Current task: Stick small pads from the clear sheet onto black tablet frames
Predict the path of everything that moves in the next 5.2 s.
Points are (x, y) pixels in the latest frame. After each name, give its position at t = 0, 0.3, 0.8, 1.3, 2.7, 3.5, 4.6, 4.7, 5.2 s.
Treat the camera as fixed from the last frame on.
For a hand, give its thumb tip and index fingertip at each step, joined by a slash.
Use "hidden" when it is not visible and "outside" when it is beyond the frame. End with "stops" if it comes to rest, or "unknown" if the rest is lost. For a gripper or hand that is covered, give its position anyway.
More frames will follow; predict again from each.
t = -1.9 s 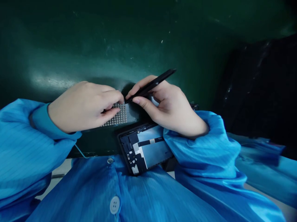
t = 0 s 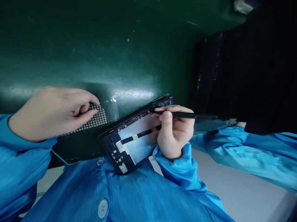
black tweezers: (186, 115) (190, 116) (118, 93) (192, 111) (217, 145) (203, 148) outside hidden hidden
black tablet frame: (138, 134) (138, 134) (138, 134) (138, 134) (151, 138) (156, 138) hidden hidden hidden
left hand: (91, 109)/(94, 107) (103, 112)/(105, 106) (92, 109)/(95, 109) (93, 108)/(95, 108) (134, 144)/(111, 117) (139, 144)/(119, 120) unknown
right hand: (163, 112)/(165, 110) (156, 113)/(158, 106) (104, 106)/(100, 103) (173, 108)/(173, 106) (200, 142)/(198, 139) (184, 143)/(186, 142) outside outside unknown

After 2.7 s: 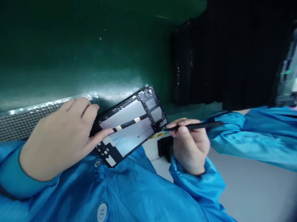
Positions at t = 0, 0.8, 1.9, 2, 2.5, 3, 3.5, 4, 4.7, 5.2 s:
black tweezers: (193, 126) (186, 133) outside hidden hidden hidden hidden hidden hidden hidden
black tablet frame: (129, 126) (137, 127) hidden hidden hidden hidden hidden hidden hidden hidden
black tablet frame: hidden hidden hidden hidden hidden hidden hidden hidden outside (284, 43)
left hand: (111, 132)/(95, 112) (122, 135)/(104, 115) outside outside outside outside outside outside (141, 148)/(144, 133) (106, 127)/(105, 107)
right hand: (178, 126)/(177, 124) (168, 131)/(170, 130) outside outside unknown

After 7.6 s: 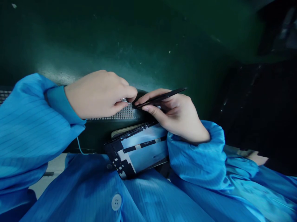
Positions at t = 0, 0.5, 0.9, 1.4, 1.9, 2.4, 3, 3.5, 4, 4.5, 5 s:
black tweezers: (160, 98) (155, 150) (183, 136) (161, 104) (168, 145) (175, 122) (165, 106) (197, 131) (174, 120) (159, 113) (209, 129)
left hand: (121, 99)/(123, 104) (125, 106)/(127, 102) (123, 105)/(126, 104) (124, 105)/(126, 107) (123, 104)/(124, 105) (124, 103)/(126, 104) (125, 102)/(125, 104) (128, 102)/(124, 104) (123, 105)/(122, 104) (122, 104)/(122, 103) (126, 104)/(123, 103)
right hand: (139, 105)/(137, 103) (134, 148)/(138, 145) (139, 132)/(139, 124) (138, 111)/(136, 107) (145, 141)/(148, 141) (141, 125)/(141, 119) (141, 117)/(141, 114) (168, 125)/(171, 121) (145, 123)/(143, 117) (137, 117)/(135, 115) (184, 124)/(187, 122)

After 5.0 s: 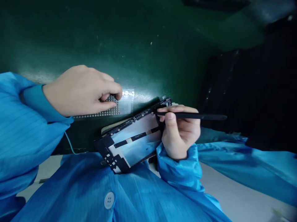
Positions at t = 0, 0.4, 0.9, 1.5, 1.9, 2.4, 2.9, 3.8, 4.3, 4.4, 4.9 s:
black tweezers: (190, 115) (185, 117) (148, 106) (176, 107) (201, 153) (197, 154) hidden hidden (279, 192) outside (133, 63)
black tablet frame: (135, 138) (135, 138) (135, 138) (135, 138) (145, 136) (142, 134) (159, 121) hidden hidden hidden hidden
black tablet frame: hidden hidden hidden hidden hidden hidden hidden outside (154, 85) (157, 137) (135, 135)
left hand: (114, 99)/(111, 99) (118, 99)/(111, 100) (111, 99)/(109, 99) (112, 100)/(111, 98) (119, 143)/(121, 116) (117, 141)/(117, 123) (146, 130)/(130, 106) (119, 104)/(111, 108) (136, 90)/(132, 70) (137, 133)/(142, 115) (105, 90)/(104, 93)
right hand: (169, 113)/(171, 111) (160, 114)/(163, 111) (129, 114)/(127, 111) (151, 116)/(148, 110) (181, 148)/(184, 147) (172, 146)/(178, 143) (178, 153)/(194, 140) outside (221, 185)/(197, 160) (279, 206)/(227, 171) (114, 76)/(115, 73)

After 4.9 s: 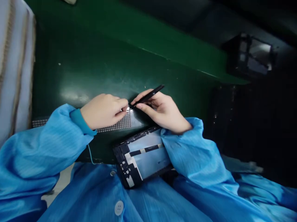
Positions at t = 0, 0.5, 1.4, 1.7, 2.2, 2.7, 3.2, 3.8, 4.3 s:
black tweezers: (148, 97) (149, 98) (168, 122) (152, 101) (177, 129) (162, 148) (150, 106) (192, 134) (194, 126)
right hand: (133, 105)/(133, 101) (137, 109)/(138, 106) (142, 126)/(142, 120) (135, 111)/(136, 106) (155, 128)/(157, 124) (142, 145)/(144, 141) (134, 116)/(134, 111) (173, 129)/(176, 127) (162, 126)/(163, 120)

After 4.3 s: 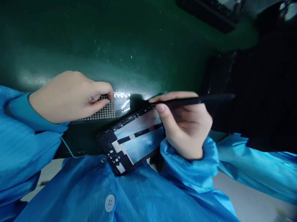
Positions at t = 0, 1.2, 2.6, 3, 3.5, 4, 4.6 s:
black tweezers: (190, 101) (190, 109) (211, 133) (203, 145) (209, 150) (198, 101) hidden
black tablet frame: (136, 136) (136, 136) (136, 136) (144, 134) (144, 134) (151, 59) hidden
black tablet frame: (213, 11) (213, 11) (213, 11) (213, 11) (213, 11) (213, 11) outside
left hand: (103, 97)/(106, 99) (103, 95)/(105, 99) (116, 114)/(104, 115) (128, 141)/(116, 121) (135, 145)/(118, 125) (115, 65)/(84, 52) (126, 111)/(108, 115)
right hand: (151, 106)/(152, 99) (166, 107)/(168, 105) (189, 129)/(189, 128) (184, 140)/(186, 139) (194, 144)/(194, 144) (169, 85)/(188, 63) outside

